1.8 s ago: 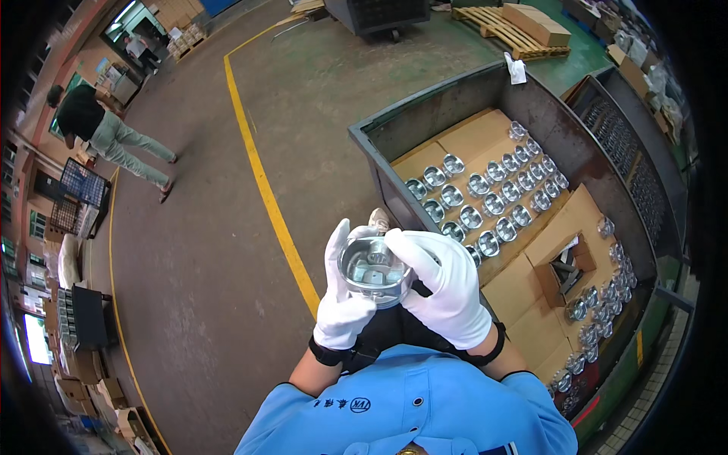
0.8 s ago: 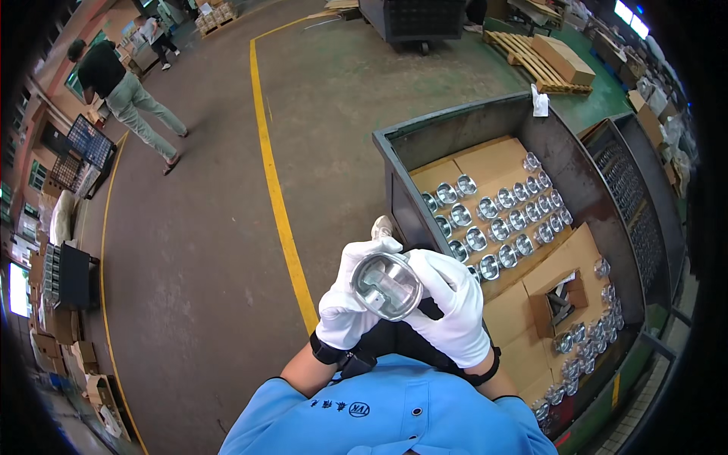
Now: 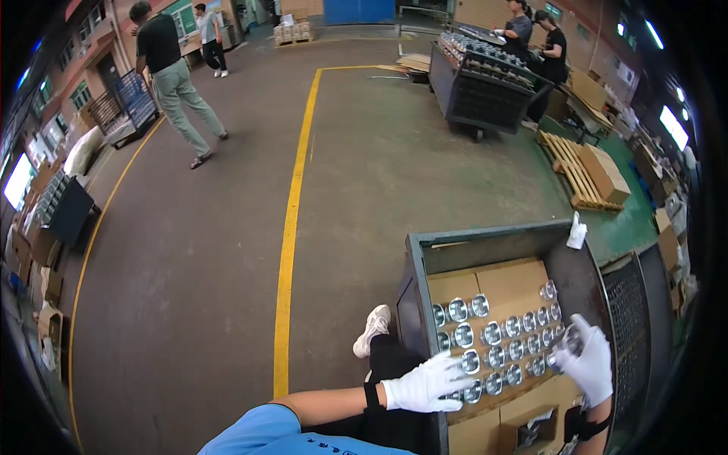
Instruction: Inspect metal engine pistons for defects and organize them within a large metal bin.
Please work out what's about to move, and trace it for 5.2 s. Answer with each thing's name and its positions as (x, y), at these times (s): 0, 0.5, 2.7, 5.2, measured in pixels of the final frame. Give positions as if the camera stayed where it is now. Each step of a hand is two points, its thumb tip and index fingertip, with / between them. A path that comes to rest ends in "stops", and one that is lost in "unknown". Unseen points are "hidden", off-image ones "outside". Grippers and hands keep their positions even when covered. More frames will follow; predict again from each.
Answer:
shiny aluminium engine piston: (572, 342) (525, 286) (497, 302) (501, 306)
left hand: (459, 403)/(473, 378) (449, 401)/(453, 393) (446, 400)/(438, 399) (445, 380)/(439, 378)
right hand: (557, 359)/(572, 323) (511, 291)/(527, 283) (480, 306)/(484, 309) outside

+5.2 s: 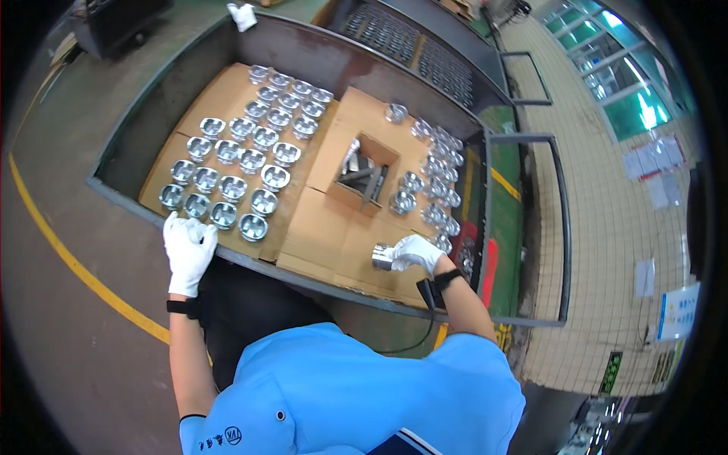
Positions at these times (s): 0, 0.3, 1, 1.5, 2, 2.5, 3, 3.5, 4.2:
shiny aluminium engine piston: (384, 257) (296, 228) (182, 319) (176, 308) (180, 307) (148, 349) (146, 349) (146, 347) (154, 339)
left hand: (213, 227)/(204, 233) (279, 268)/(246, 210) (210, 342)/(163, 290) (190, 341)/(151, 300) (130, 323)/(161, 282) (113, 338)/(136, 292) (115, 339)/(128, 300) (119, 348)/(121, 311) (163, 370)/(118, 330)
right hand: (395, 259)/(395, 262) (322, 244)/(320, 239) (198, 320)/(186, 309) (190, 302)/(180, 296) (199, 316)/(186, 303) (161, 336)/(132, 314) (165, 361)/(119, 325) (171, 352)/(123, 319) (174, 340)/(150, 315)

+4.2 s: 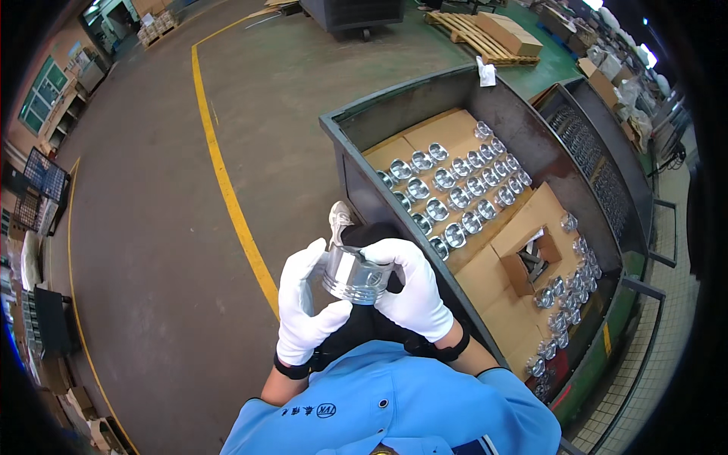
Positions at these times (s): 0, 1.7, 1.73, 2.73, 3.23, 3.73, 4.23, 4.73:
shiny aluminium engine piston: (356, 275) (350, 278) (350, 279) (353, 271) (361, 272) (328, 281) (331, 270) (346, 279)
left hand: (347, 303)/(318, 245) (356, 298)/(337, 259) (357, 299)/(337, 260) (356, 284)/(317, 241) (357, 300)/(340, 239) (299, 300)/(339, 246) (296, 284)/(333, 243) (338, 310)/(327, 240)
right hand: (365, 288)/(373, 255) (368, 292)/(357, 248) (369, 292)/(357, 248) (377, 285)/(370, 262) (377, 289)/(379, 263) (344, 326)/(356, 252) (351, 324)/(359, 249) (359, 315)/(358, 246)

